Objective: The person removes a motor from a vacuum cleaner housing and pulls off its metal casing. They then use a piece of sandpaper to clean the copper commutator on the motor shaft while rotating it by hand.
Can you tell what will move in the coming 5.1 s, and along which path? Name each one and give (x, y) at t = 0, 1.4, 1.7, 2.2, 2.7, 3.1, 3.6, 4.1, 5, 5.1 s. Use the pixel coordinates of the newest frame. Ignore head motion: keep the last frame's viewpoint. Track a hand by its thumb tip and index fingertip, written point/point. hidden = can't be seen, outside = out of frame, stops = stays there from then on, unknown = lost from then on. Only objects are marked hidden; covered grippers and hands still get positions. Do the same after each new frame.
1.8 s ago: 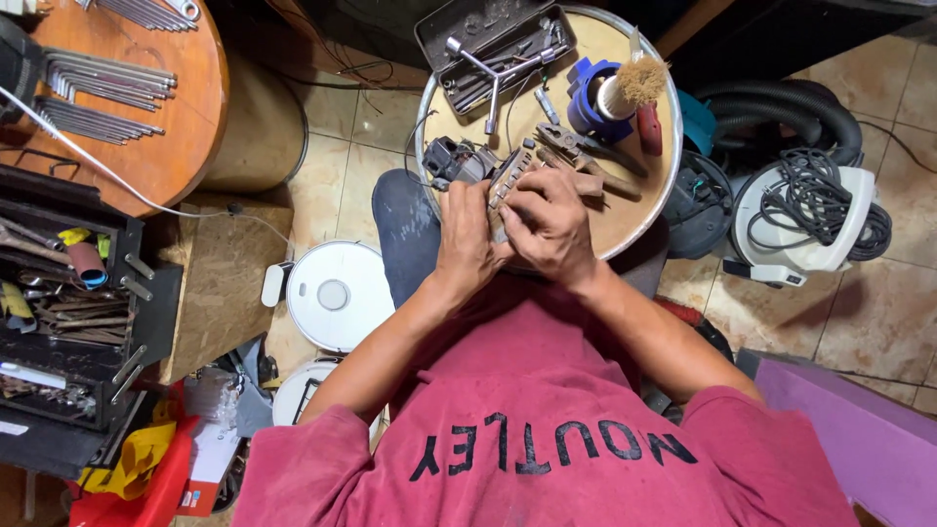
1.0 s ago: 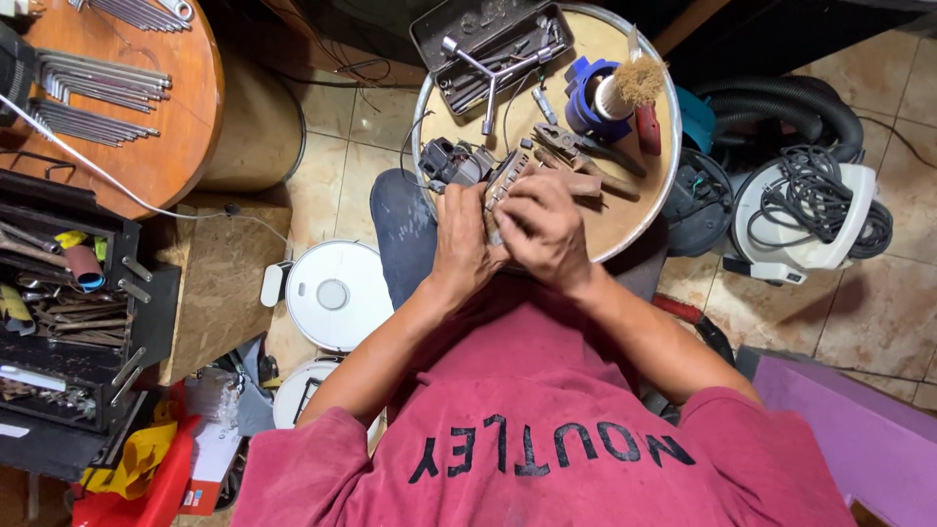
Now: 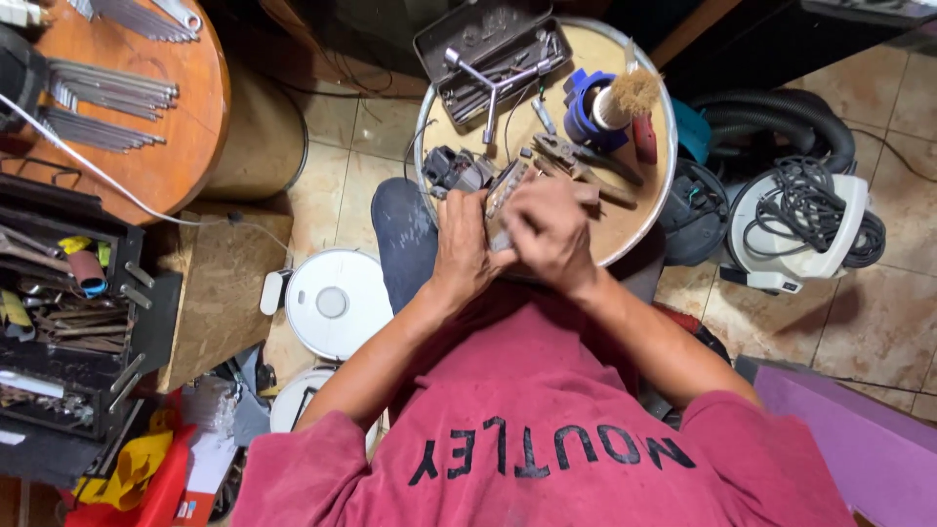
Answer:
small piece of sandpaper: hidden (538, 196) (536, 201) (536, 201) (531, 197) (531, 196) (532, 194) (532, 193) (509, 195) (518, 196)
left hand: (522, 241)/(488, 190) (522, 244)/(487, 192) (527, 245)/(488, 191) (524, 246)/(487, 191) (522, 244)/(488, 194) (525, 249)/(484, 192) (520, 249)/(486, 194) (513, 250)/(484, 189) (495, 251)/(481, 181) (498, 254)/(483, 181)
right hand: (510, 203)/(513, 204) (516, 197)/(519, 198) (517, 201)/(520, 203) (516, 199)/(519, 203) (515, 197)/(517, 201) (512, 204)/(513, 208) (506, 217)/(513, 207) (535, 188)/(533, 184) (524, 204)/(513, 190) (532, 200)/(523, 188)

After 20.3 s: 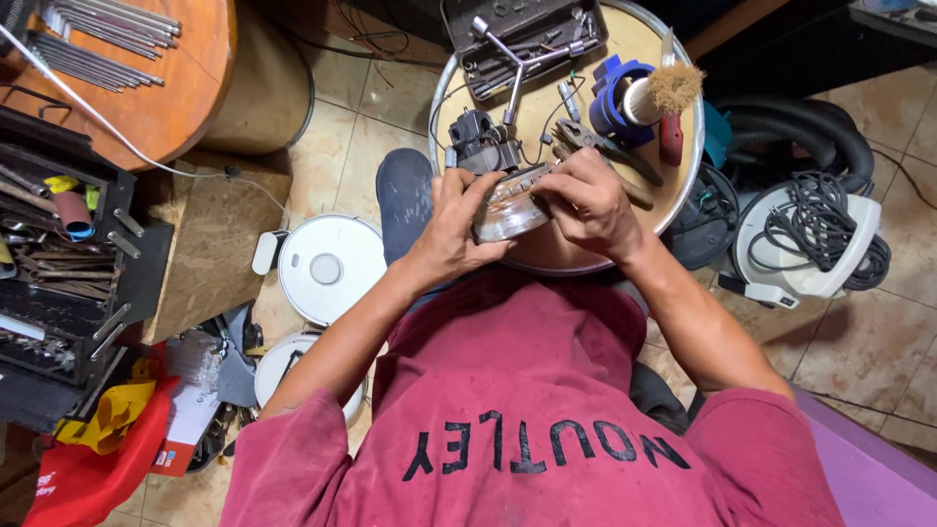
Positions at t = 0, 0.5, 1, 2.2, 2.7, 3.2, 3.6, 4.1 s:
vacuum motor with metal fan casing: (496, 174) (501, 171) (500, 171) (501, 158) (499, 167) (492, 156) (482, 174) (475, 149)
small piece of sandpaper: (534, 195) (582, 176) (573, 184) hidden hidden hidden hidden hidden
round bristle brush with dark handle: (662, 94) (662, 94) (662, 94) (651, 98) (641, 123) (595, 157) (558, 179) (571, 179)
left hand: (506, 244)/(501, 174) (506, 241)/(499, 166) (499, 237)/(493, 157) (517, 218)/(505, 143) (511, 223)/(498, 148) (504, 213)/(494, 137) (497, 232)/(489, 158) (496, 212)/(496, 142)
right hand: (541, 202)/(531, 190) (585, 170)/(595, 151) (594, 196)/(572, 162) (607, 119)/(677, 90) (596, 137)/(656, 85) (557, 201)/(588, 143) (558, 227)/(568, 173) (604, 188)/(637, 152)

